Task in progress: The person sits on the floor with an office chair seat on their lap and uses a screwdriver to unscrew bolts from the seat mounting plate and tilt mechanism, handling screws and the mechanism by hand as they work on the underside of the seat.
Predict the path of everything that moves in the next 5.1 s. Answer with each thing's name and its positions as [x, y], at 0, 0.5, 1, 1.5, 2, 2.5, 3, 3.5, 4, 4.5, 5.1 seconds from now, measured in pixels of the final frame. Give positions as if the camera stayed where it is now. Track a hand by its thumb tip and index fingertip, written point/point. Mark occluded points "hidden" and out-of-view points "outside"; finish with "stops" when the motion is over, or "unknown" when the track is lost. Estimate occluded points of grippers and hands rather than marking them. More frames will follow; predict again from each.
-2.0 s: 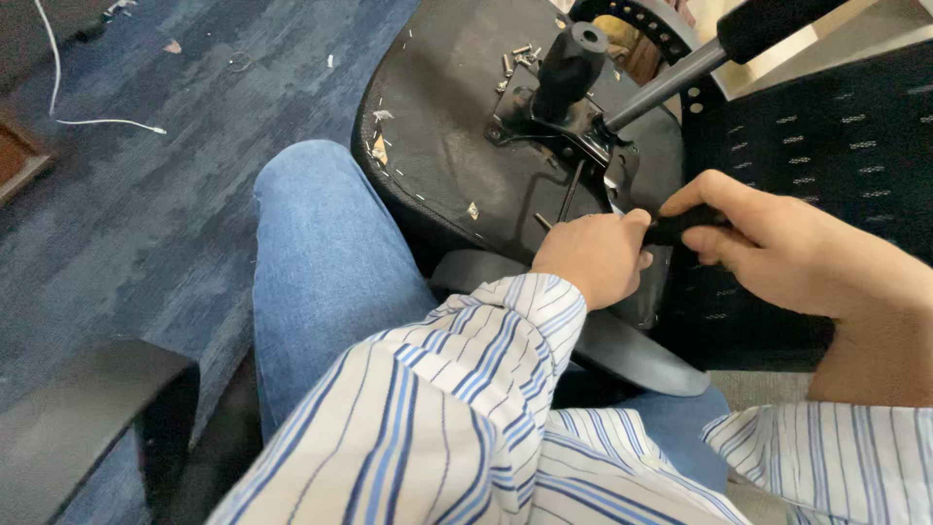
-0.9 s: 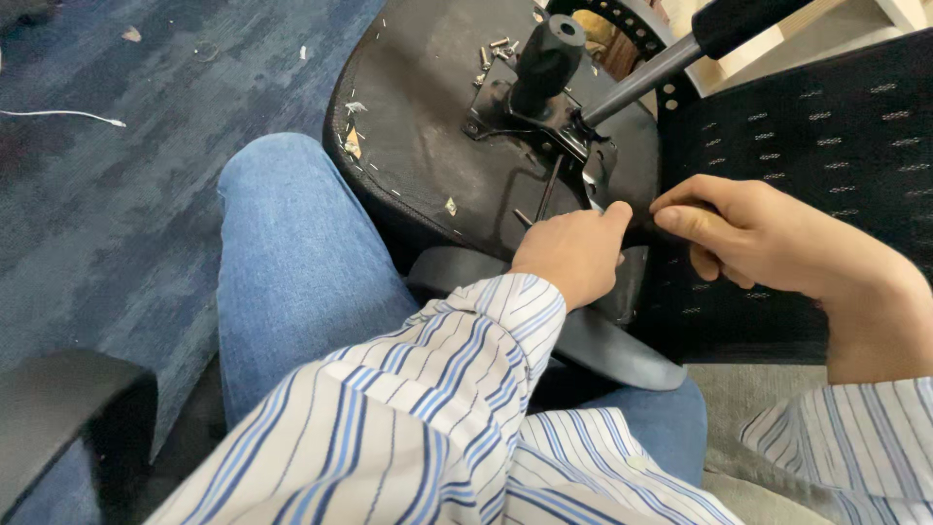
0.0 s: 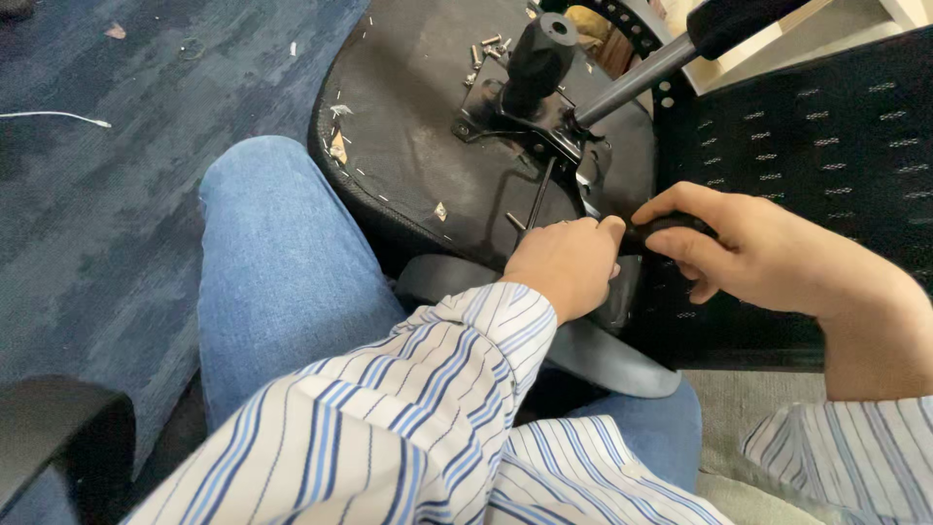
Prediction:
black-handled screwdriver: [636, 233] [638, 227] [628, 225] [630, 229] [642, 257] [641, 238] [642, 230] [639, 243] [637, 228] [635, 232] [638, 241]
left hand: [615, 270]/[605, 242] [609, 252]/[601, 231] [585, 226]/[587, 190] [591, 227]/[601, 197] [603, 272]/[622, 248] [613, 265]/[611, 233] [616, 264]/[609, 231] [618, 268]/[611, 233] [610, 262]/[610, 227] [609, 264]/[602, 229] [615, 268]/[609, 238]
right hand: [649, 241]/[646, 223] [661, 192]/[668, 199] [681, 196]/[668, 179] [697, 217]/[703, 191] [690, 219]/[681, 209] [658, 234]/[666, 221] [670, 238]/[664, 217] [670, 251]/[652, 238] [672, 213]/[664, 212] [671, 216]/[661, 207] [675, 214]/[668, 212]

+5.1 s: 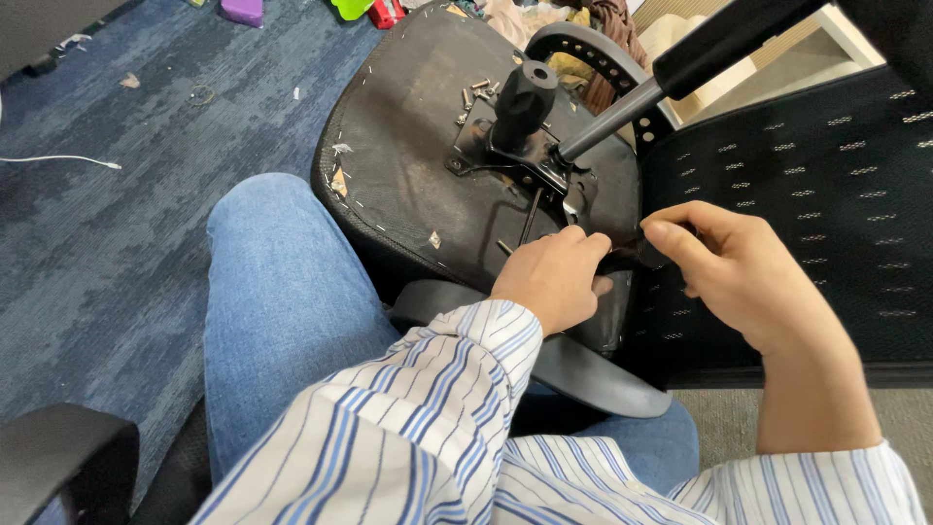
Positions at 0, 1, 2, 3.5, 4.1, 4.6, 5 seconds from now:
right hand: [655, 233]/[649, 231] [660, 234]/[649, 220] [641, 234]/[631, 229] [648, 268]/[647, 235] [662, 238]/[638, 242] [658, 241]/[638, 236] [645, 263]/[634, 239]

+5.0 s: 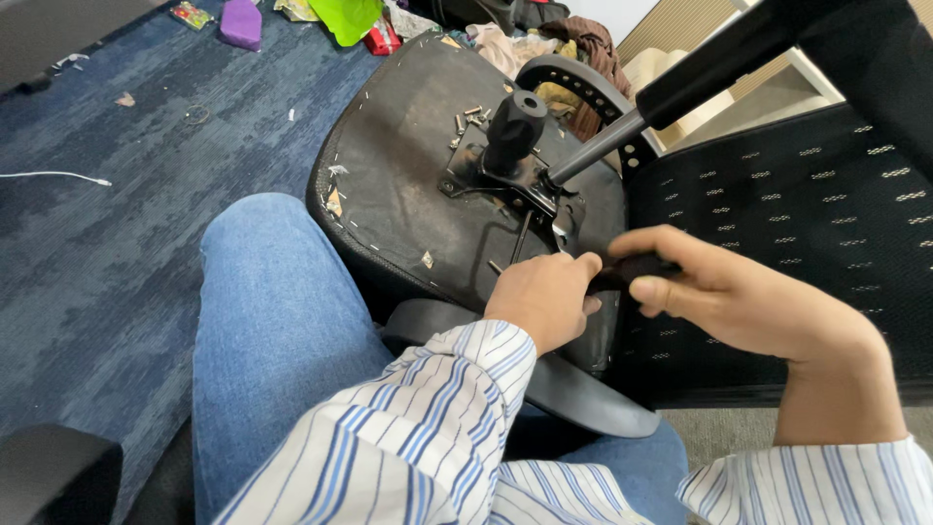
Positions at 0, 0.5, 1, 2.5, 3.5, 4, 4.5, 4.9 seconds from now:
left hand: [593, 306]/[584, 280] [591, 307]/[584, 280] [592, 303]/[586, 275] [595, 310]/[583, 285] [593, 310]/[577, 287] [597, 321]/[581, 301] stops
right hand: [633, 284]/[622, 261] [633, 285]/[620, 274] [631, 270]/[617, 272] [639, 267]/[625, 267] [635, 259]/[625, 268] [643, 286]/[625, 274] [640, 276]/[625, 267] [632, 308]/[618, 300]

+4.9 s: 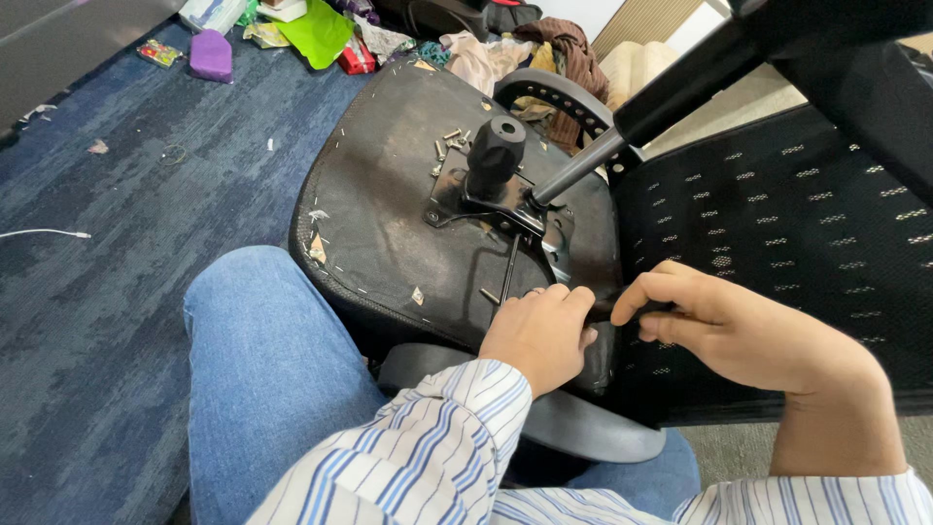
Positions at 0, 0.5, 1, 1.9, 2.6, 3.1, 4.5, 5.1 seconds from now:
black-handled screwdriver: [604, 311] [603, 308] [606, 303] [600, 314] [598, 301] [605, 299] [601, 288] [599, 288]
left hand: [591, 335]/[578, 315] [592, 329]/[577, 311] [592, 331]/[577, 310] [589, 335]/[568, 315] [576, 325]/[564, 317] [586, 327]/[577, 302] [588, 315]/[574, 296] [589, 314]/[575, 296]
right hand: [631, 324]/[616, 315] [625, 313]/[602, 298] [624, 287]/[615, 278] [616, 319]/[605, 305] [628, 295]/[620, 265] [630, 306]/[622, 289] [658, 261]/[654, 238] [661, 269]/[648, 245]

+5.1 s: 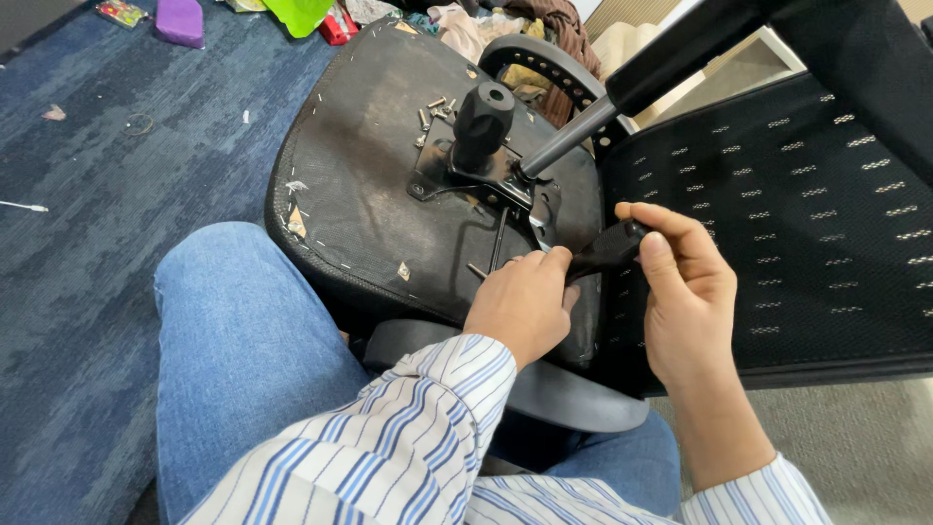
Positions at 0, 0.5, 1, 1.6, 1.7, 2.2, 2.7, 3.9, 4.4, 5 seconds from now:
right hand: [649, 243]/[636, 218] [644, 231]/[625, 212] [635, 244]/[635, 211] [645, 231]/[643, 214] [647, 231]/[641, 209] [645, 234]/[637, 211] [647, 228]/[641, 204] [645, 238]/[648, 214] [655, 242]/[653, 208] [615, 269]/[606, 263]

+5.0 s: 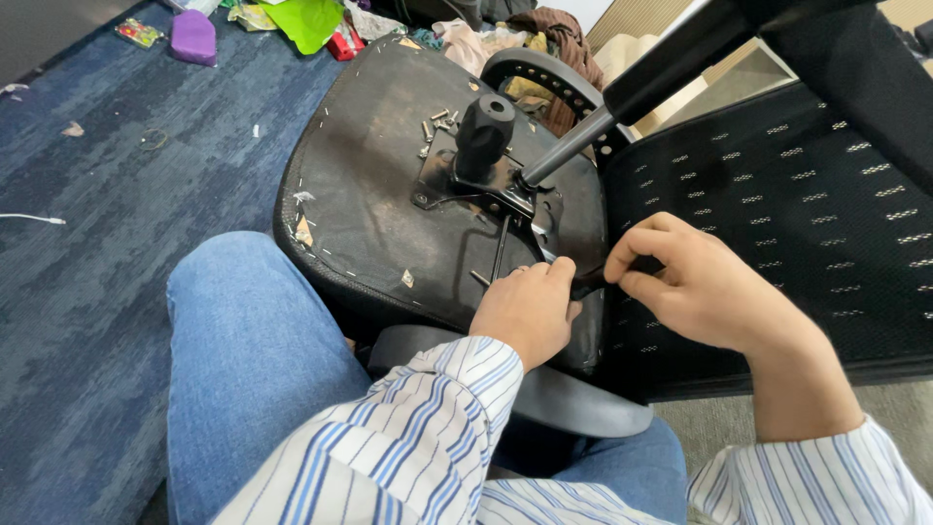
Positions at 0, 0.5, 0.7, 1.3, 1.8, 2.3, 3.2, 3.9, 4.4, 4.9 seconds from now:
black-handled screwdriver: [590, 281] [594, 276] [583, 289] [639, 273] [617, 306] [602, 306] [610, 308] [625, 304] [631, 318] [575, 319]
left hand: [576, 308]/[560, 289] [580, 305]/[565, 287] [564, 304]/[559, 290] [531, 279]/[531, 266] [522, 304]/[512, 291] [514, 283]/[511, 264] [504, 271]/[502, 252] [515, 279]/[516, 257] [514, 272]/[501, 246] [512, 282]/[494, 256]
right hand: [616, 277]/[607, 272] [609, 276]/[599, 245] [586, 282]/[591, 281] [696, 268]/[689, 256] [664, 296]/[661, 288] [650, 305]/[648, 294] [658, 309]/[658, 294] [676, 305]/[676, 294] [700, 278]/[695, 279] [601, 271]/[599, 270]

